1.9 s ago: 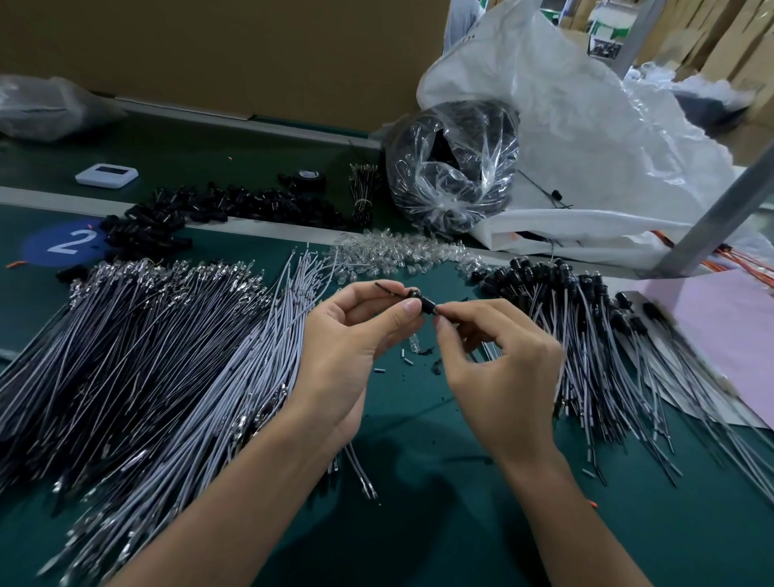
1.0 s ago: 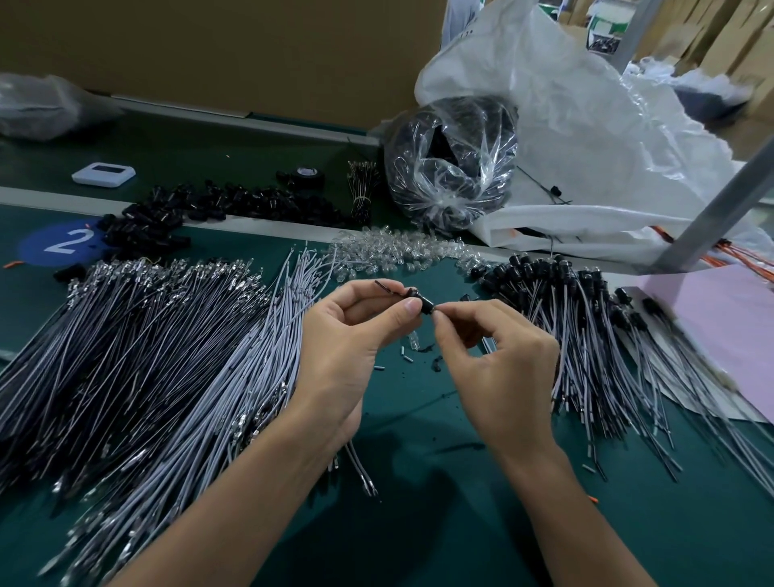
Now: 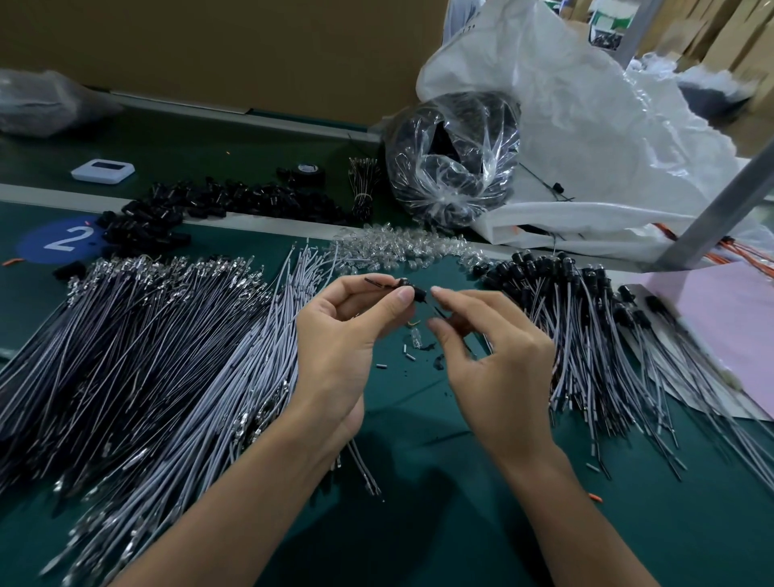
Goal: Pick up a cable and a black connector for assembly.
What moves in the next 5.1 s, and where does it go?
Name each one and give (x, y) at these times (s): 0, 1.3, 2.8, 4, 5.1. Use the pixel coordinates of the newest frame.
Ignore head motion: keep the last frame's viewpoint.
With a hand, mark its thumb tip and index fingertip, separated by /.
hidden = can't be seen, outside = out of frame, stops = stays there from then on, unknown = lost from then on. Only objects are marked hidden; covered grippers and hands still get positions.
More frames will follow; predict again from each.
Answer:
black socket connector: (417, 294) (425, 303) (423, 309) (425, 313) (431, 307)
left hand: (413, 296)/(397, 283) (428, 305)/(407, 288) (420, 307)/(399, 298) (424, 312)/(402, 302) (414, 300)/(414, 283)
right hand: (437, 317)/(440, 291) (445, 312)/(446, 314) (440, 316)/(436, 315) (437, 320)/(432, 320) (434, 315)/(434, 301)

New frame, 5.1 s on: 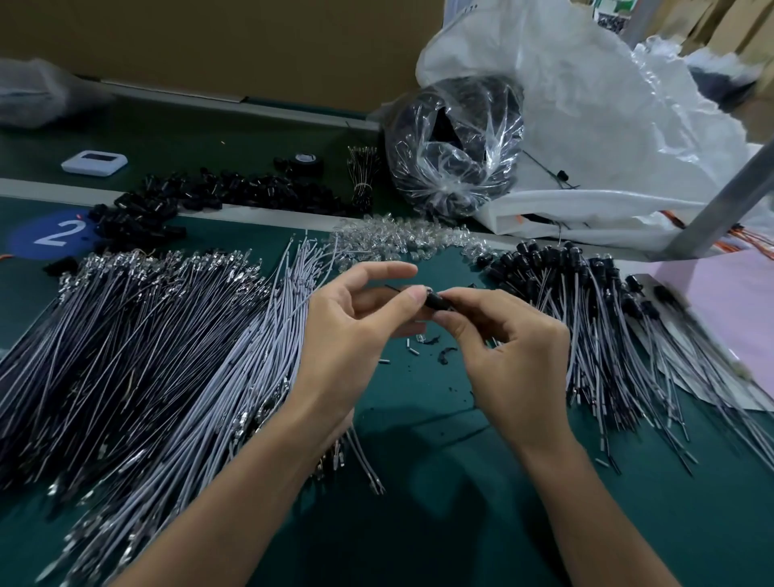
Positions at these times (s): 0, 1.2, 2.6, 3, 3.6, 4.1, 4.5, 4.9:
grey and black wire pair: (457, 311) (468, 324) (481, 326) (476, 329) (471, 340) (468, 342) (469, 342) (484, 333)
left hand: (418, 293)/(418, 276) (406, 310)/(414, 306) (416, 305)/(432, 299) (418, 308)/(427, 310) (416, 307)/(416, 309) (412, 304)/(414, 305) (413, 296)/(418, 294) (433, 293)/(438, 289)

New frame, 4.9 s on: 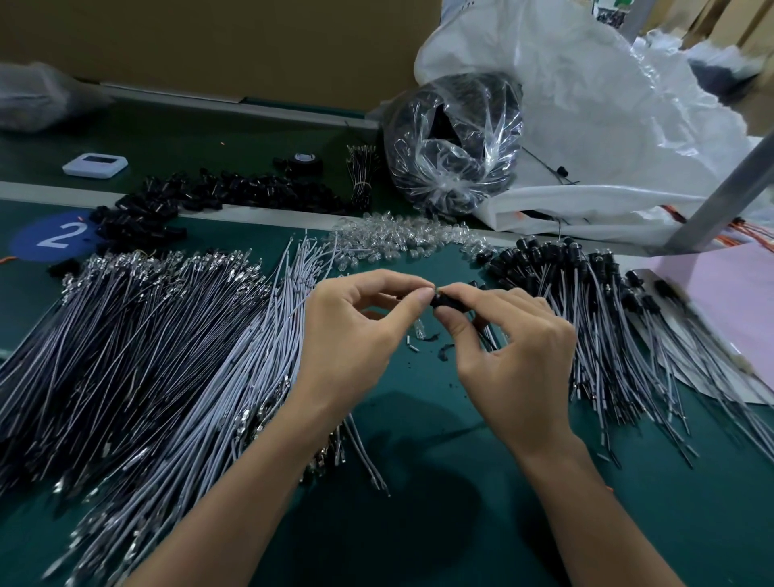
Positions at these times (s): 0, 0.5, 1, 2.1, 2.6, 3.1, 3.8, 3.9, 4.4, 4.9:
black socket connector: (446, 300) (436, 306) (451, 297) (452, 296) (466, 290) (467, 290) (462, 295) stops
grey and black wire pair: (483, 329) (472, 334) (423, 288) (427, 290) (435, 287) (430, 284) (423, 288) (421, 292) (423, 292) (418, 290)
left hand: (432, 290)/(436, 286) (418, 298)/(420, 295) (403, 280)/(395, 244) (415, 283)/(416, 269) (414, 288)/(414, 291) (397, 273)/(399, 288) (395, 249)/(384, 287) (400, 262)/(392, 294) (397, 279)/(397, 303) (381, 270)/(394, 296)
right hand: (447, 304)/(447, 291) (438, 308)/(438, 297) (452, 300)/(452, 287) (453, 299)/(454, 285) (465, 294)/(463, 279) (466, 295)/(465, 278) (459, 300)/(458, 283) (458, 299)/(457, 282) (459, 298)/(458, 283) (453, 301)/(452, 286)

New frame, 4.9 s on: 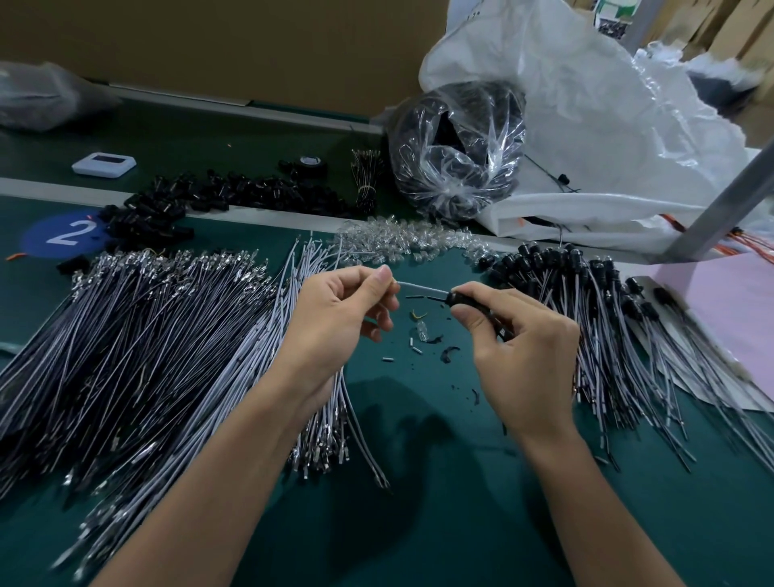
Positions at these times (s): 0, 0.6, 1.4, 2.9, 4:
black socket connector: (460, 299) (440, 302) (446, 300) (465, 267) (436, 276)
grey and black wire pair: (422, 292) (414, 286) (386, 270) (487, 355) (473, 345)
left hand: (387, 272)/(399, 297) (430, 299)/(425, 299) (338, 244)/(339, 237) (474, 285)/(475, 261) (434, 266)/(433, 253)
right hand: (456, 303)/(455, 289) (439, 305)/(436, 294) (444, 306)/(443, 290) (458, 307)/(446, 307) (446, 302)/(440, 303)

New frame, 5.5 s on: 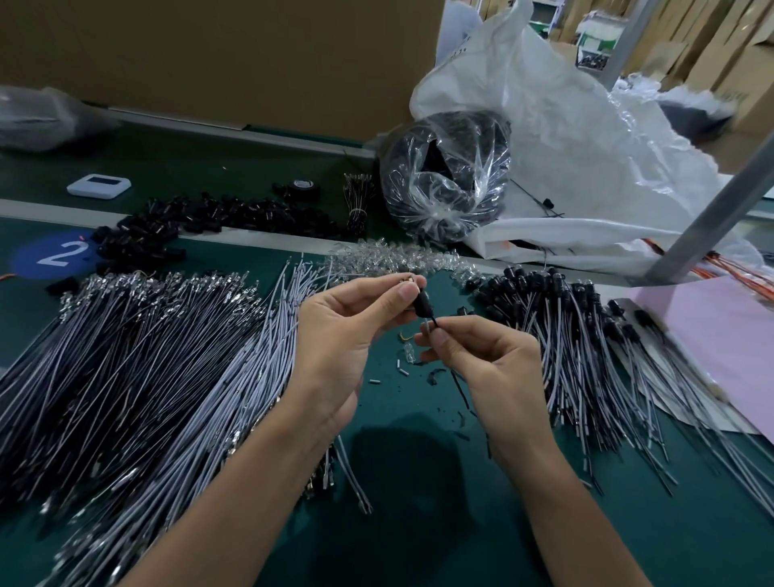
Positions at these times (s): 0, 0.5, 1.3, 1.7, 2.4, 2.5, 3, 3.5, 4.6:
black socket connector: (422, 304) (420, 310) (416, 313) (420, 319) (426, 321) stops
grey and black wire pair: (453, 373) (450, 375) (437, 347) (444, 380) (460, 383) (460, 383) (458, 380) (451, 374) (456, 384)
left hand: (416, 293)/(419, 278) (422, 298)/(417, 285) (422, 300)/(415, 288) (426, 299)/(421, 288) (427, 313)/(417, 300) (433, 317)/(420, 298) (436, 316)/(427, 289) (427, 313)/(427, 302) (430, 314)/(427, 302)

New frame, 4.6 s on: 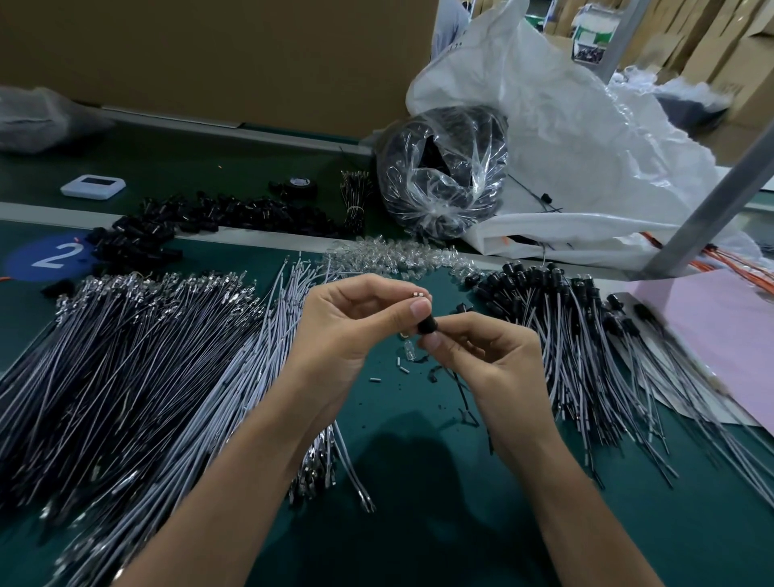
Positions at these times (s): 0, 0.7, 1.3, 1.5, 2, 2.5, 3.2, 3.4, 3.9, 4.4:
black socket connector: (426, 323) (423, 321) (435, 308) (439, 307) (442, 303) (438, 301) (398, 294) (387, 287) (409, 302) (419, 314)
grey and black wire pair: (457, 381) (454, 357) (462, 375) (461, 373) (456, 378) (452, 375) (405, 383) (397, 377) (380, 394) (382, 412)
small clear bulb: hidden hidden hidden hidden hidden hidden hidden hidden (424, 272) (429, 304)
left hand: (430, 311)/(427, 299) (420, 309)/(410, 309) (450, 332)/(455, 308) (448, 329)/(456, 304) (452, 324)/(460, 298) (460, 325)/(458, 307) (414, 309)/(413, 294) (400, 292)/(406, 291) (428, 320)/(420, 293) (426, 334)/(428, 299)
right hand: (419, 338)/(419, 327) (415, 336)/(414, 328) (431, 328)/(430, 322) (431, 327)/(432, 321) (429, 327)/(426, 336) (428, 330)/(426, 343) (424, 265)/(410, 258) (399, 279)/(404, 272) (435, 263)/(422, 269) (432, 300)/(426, 301)

